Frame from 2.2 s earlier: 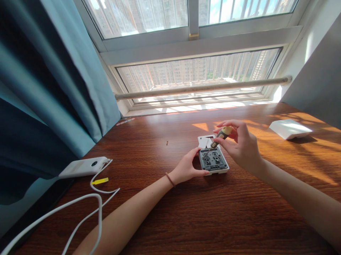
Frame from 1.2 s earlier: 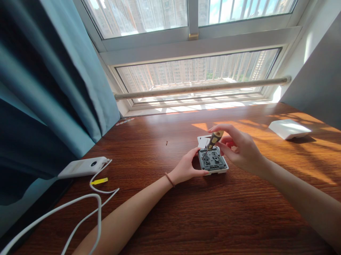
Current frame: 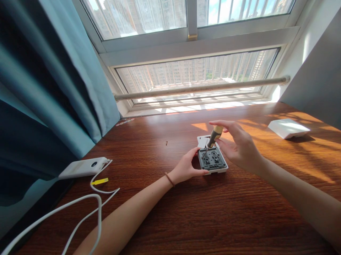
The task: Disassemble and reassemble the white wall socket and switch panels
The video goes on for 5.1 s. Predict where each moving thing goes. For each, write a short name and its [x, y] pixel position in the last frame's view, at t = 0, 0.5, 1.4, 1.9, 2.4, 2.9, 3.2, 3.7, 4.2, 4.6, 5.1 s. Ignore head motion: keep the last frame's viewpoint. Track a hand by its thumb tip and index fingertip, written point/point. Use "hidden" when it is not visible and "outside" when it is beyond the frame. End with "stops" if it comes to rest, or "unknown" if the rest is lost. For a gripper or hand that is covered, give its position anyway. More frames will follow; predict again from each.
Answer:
yellow and gray screwdriver: [214, 138] [214, 138] [216, 139] [217, 139] [216, 139] [215, 138] [216, 140] [216, 140] [219, 142] [216, 138] [221, 139]
right hand: [218, 140]/[213, 125] [219, 138]/[214, 125] [215, 141]/[217, 130] [214, 141]/[216, 130] [217, 140]/[218, 129] [217, 139]/[216, 128] [215, 142]/[217, 131] [218, 141]/[215, 131] [216, 140]/[219, 132] [215, 140]/[218, 127] [212, 142]/[220, 123]

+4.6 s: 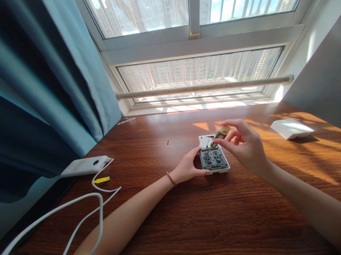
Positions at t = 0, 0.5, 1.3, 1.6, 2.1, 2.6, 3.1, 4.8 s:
yellow and gray screwdriver: hidden hidden [203, 154] [199, 155] [200, 152] [220, 152] [274, 163] [268, 161]
small dark screw: hidden hidden hidden hidden hidden hidden [184, 143] [169, 143]
left hand: [211, 174]/[207, 149] [211, 175]/[207, 149] [211, 175]/[207, 149] [210, 176]/[206, 149] [210, 175]/[206, 150] [207, 166]/[204, 149] [185, 146]/[184, 149] unknown
right hand: [218, 139]/[221, 127] [214, 142]/[223, 122] [206, 156]/[205, 159] [206, 156]/[207, 160] [205, 158]/[207, 160] [204, 153]/[210, 154] [231, 136]/[232, 142] [250, 146]/[252, 150]

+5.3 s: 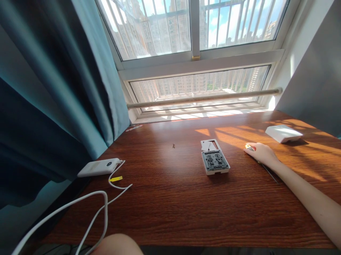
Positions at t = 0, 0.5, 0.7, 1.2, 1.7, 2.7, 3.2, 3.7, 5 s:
yellow and gray screwdriver: [257, 157] [252, 148] stops
dark gray switch mechanism: [215, 161] [215, 161] [214, 161] [214, 161] [214, 155] [238, 146] [238, 148] [238, 148] [240, 152]
white square back box: [217, 171] [217, 171] [214, 171] [212, 171] [216, 167] [148, 142] [149, 140] [151, 140] [155, 136]
right hand: [246, 150]/[247, 150] [238, 151]/[238, 143] [222, 173]/[213, 148] [220, 175]/[209, 150] [222, 154]/[214, 153] [249, 145]/[245, 141] [247, 145]/[244, 142] stops

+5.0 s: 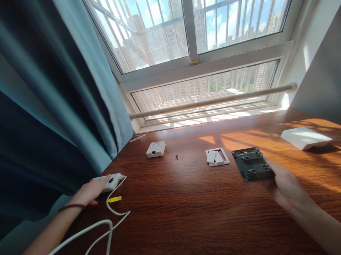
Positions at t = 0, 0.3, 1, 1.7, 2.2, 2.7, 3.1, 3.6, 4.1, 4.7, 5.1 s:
dark gray switch mechanism: [253, 164] [252, 166] [250, 167] [248, 166] [246, 165] [226, 169] [218, 176] [196, 161] [197, 161] [207, 168] [205, 166]
white switch rocker cover: [212, 157] [212, 157] [212, 157] [212, 157] [212, 157] [212, 157] [212, 157] [211, 156] [215, 152] [204, 167] [205, 166]
right hand: [260, 159]/[255, 155] [259, 161]/[253, 155] [257, 161]/[251, 157] [256, 161]/[251, 157] [254, 159]/[249, 157] [232, 162]/[228, 170] [227, 157]/[223, 167] [211, 167]/[211, 152] [214, 161]/[216, 146] [206, 178]/[207, 156] [207, 176]/[209, 156]

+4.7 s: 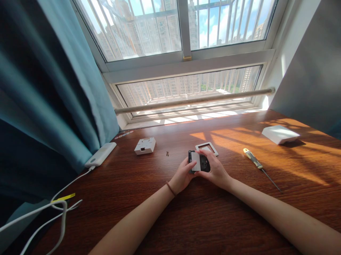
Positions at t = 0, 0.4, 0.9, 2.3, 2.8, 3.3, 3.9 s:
dark gray switch mechanism: [199, 161] [197, 160] [192, 158] [197, 162] stops
white switch rocker cover: [196, 161] [197, 160] [198, 157] [202, 165] stops
left hand: [196, 161]/[199, 155] [197, 162]/[197, 155] [198, 164]/[192, 153] [204, 171]/[198, 158] stops
right hand: [198, 172]/[199, 151] [199, 169]/[201, 150] [200, 167]/[202, 147] [203, 158]/[202, 155] [204, 157]/[201, 156] [204, 161]/[204, 148] [203, 160]/[203, 153]

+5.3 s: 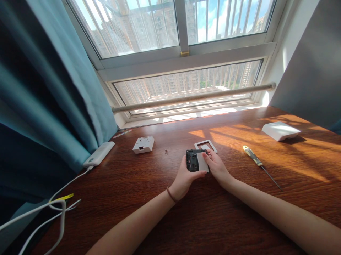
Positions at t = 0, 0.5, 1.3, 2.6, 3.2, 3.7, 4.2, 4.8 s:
white switch rocker cover: [202, 162] [201, 160] [216, 152] [204, 163] [202, 162] [201, 163] [201, 165] [208, 157]
left hand: [206, 171]/[197, 156] [202, 167]/[192, 155] [189, 156]/[196, 154] [204, 170]/[196, 155] [202, 169]/[193, 156] [201, 170]/[195, 156] [202, 171]/[196, 159] [192, 156]/[201, 157]
right hand: [204, 153]/[201, 153] [202, 155]/[203, 146] [207, 148]/[205, 148] [202, 156]/[202, 154] [201, 158]/[204, 147] [200, 160]/[200, 155] [199, 159]/[201, 158] [206, 149]/[203, 151]

